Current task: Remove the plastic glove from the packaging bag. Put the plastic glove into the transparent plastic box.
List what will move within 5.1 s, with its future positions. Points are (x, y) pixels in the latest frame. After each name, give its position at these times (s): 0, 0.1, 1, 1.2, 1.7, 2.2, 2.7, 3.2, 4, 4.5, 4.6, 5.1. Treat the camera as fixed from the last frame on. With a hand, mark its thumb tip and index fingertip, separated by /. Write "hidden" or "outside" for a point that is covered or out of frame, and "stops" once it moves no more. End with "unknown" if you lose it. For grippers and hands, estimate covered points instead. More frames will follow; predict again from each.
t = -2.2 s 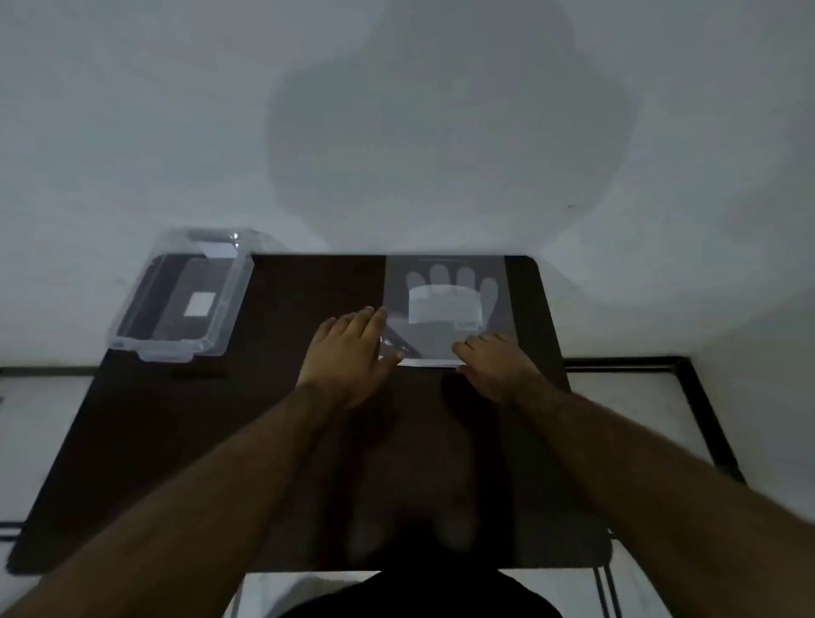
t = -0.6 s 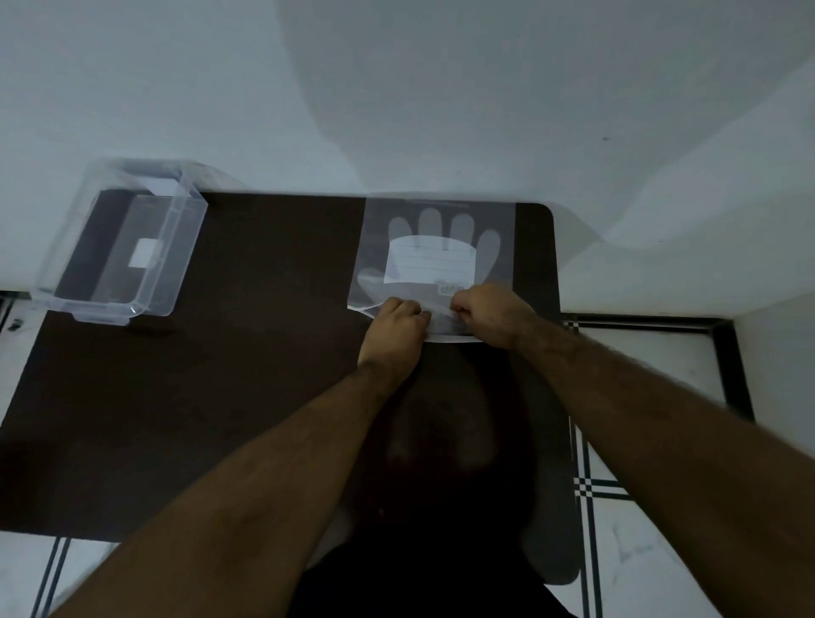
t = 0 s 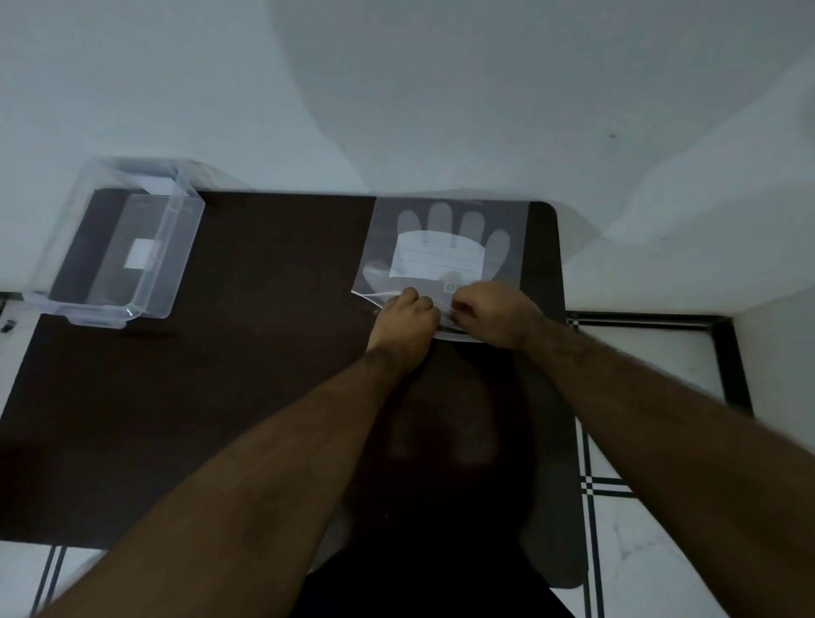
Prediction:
translucent plastic glove: (436, 264) (436, 264) (429, 330) (426, 373) (394, 444) (374, 468) (363, 475) (366, 473) (377, 470) (370, 465) (363, 475) (351, 524)
translucent plastic glove: hidden hidden hidden hidden hidden hidden hidden hidden (380, 487) (385, 483) (385, 452) (385, 452)
left hand: (426, 323)/(430, 319) (423, 326)/(427, 319) (419, 398)/(427, 384) (416, 444)/(418, 427) (373, 518)/(376, 507) (347, 551)/(351, 531) (283, 554)/(292, 516) (289, 523)/(298, 521) (334, 516)/(340, 518) (308, 519)/(302, 534) (326, 535)/(332, 515) (286, 516)/(309, 451)
right hand: (451, 312)/(461, 319) (444, 291)/(454, 303) (438, 296)/(446, 266) (444, 304)/(446, 267) (423, 386)/(424, 355) (393, 518)/(400, 491) (322, 534)/(343, 518) (331, 519)/(338, 523) (358, 504)/(360, 516) (396, 485)/(401, 478) (390, 491)/(393, 481) (295, 528)/(289, 516)

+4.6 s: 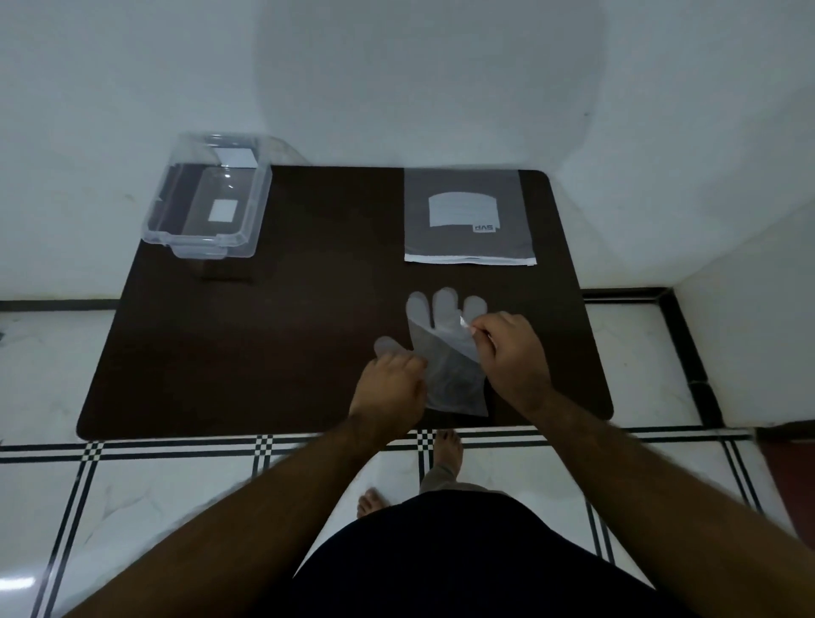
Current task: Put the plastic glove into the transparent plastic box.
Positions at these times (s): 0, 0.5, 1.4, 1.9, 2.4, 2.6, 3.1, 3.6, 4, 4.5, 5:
translucent plastic glove: (450, 334) (481, 307) (325, 158) (180, 122) (138, 70) (123, 61) (183, 116) (211, 178) (219, 202) (220, 202) (226, 203)
left hand: (427, 380)/(425, 372) (437, 304)/(451, 259) (234, 114)/(237, 104) (94, 76)/(89, 74) (86, 24)/(78, 29) (67, 17)/(68, 22) (153, 167)/(153, 170) (174, 213)/(171, 208) (186, 234)/(197, 228) (195, 230)/(196, 235) (200, 218)/(212, 214)
right hand: (477, 332)/(476, 329) (469, 272)/(461, 271) (331, 95)/(329, 86) (178, 57)/(177, 54) outside/(142, 9) (138, 13)/(143, 23) (209, 157)/(214, 165) (234, 209)/(237, 212) (237, 232)/(239, 228) (230, 237)/(228, 227) (227, 241)/(237, 240)

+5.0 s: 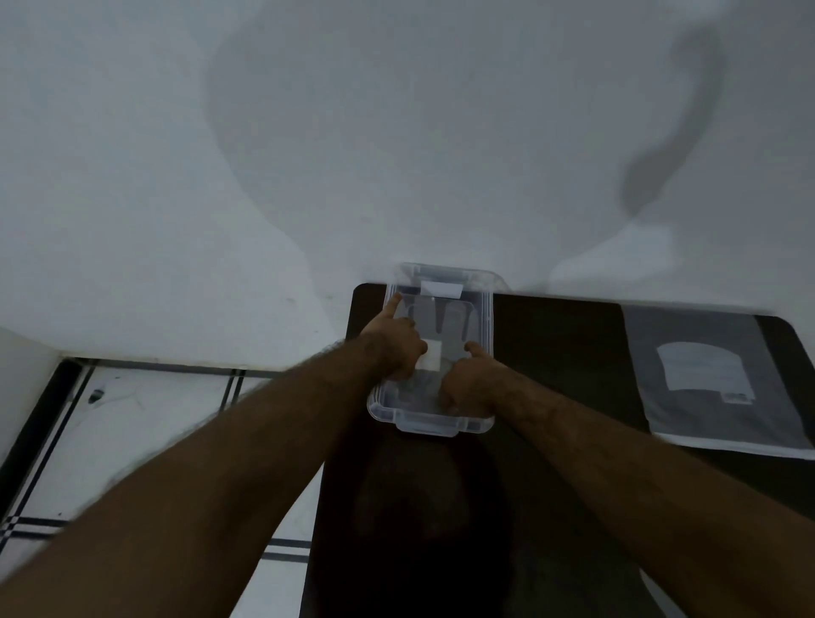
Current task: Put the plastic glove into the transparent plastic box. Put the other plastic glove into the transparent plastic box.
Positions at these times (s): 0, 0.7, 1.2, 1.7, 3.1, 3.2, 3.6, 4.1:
translucent plastic glove: (436, 347) (434, 350) (437, 351) (436, 354) (435, 374) stops
translucent plastic glove: (661, 599) (661, 599) (661, 599) (661, 599) (751, 600) (732, 586) (713, 593) (736, 607)
left hand: (407, 363)/(411, 351) (414, 375)/(398, 358) (425, 380)/(422, 342) (424, 392)/(392, 338) (663, 569)/(645, 562) (693, 607)/(676, 604) outside outside
right hand: (449, 404)/(449, 394) (446, 394)/(447, 378) (453, 398)/(450, 380) (463, 404)/(457, 384) outside/(685, 590) outside outside outside

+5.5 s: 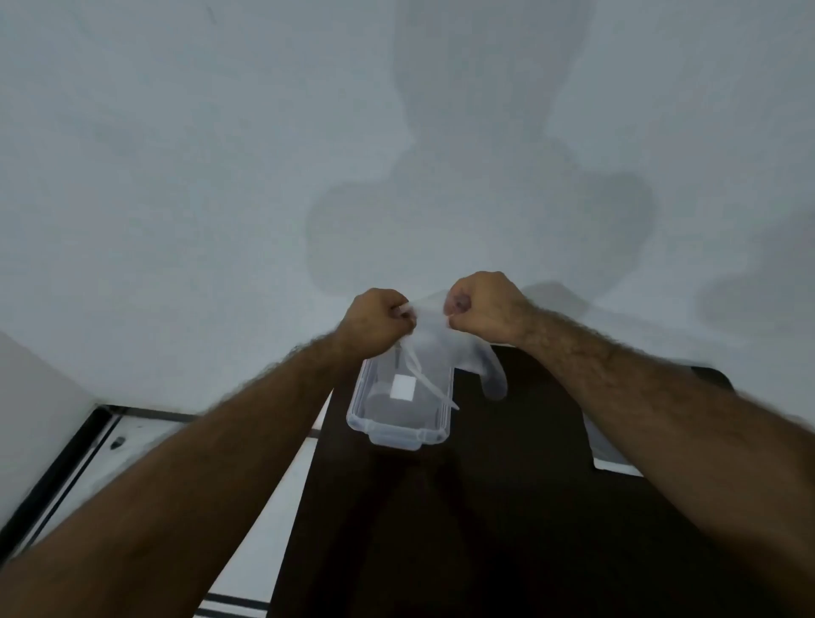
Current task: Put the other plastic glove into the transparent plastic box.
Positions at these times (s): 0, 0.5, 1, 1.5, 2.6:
translucent plastic glove: (446, 347) (407, 294) (414, 306) (410, 351) (404, 380)
left hand: (408, 325)/(406, 326) (372, 251)/(381, 254) (365, 339)/(368, 339) (369, 376)/(373, 373) (384, 403)/(384, 400)
right hand: (452, 322)/(450, 315) (438, 266)/(437, 271) (431, 350)/(427, 344) (430, 385)/(430, 391) (420, 420)/(420, 411)

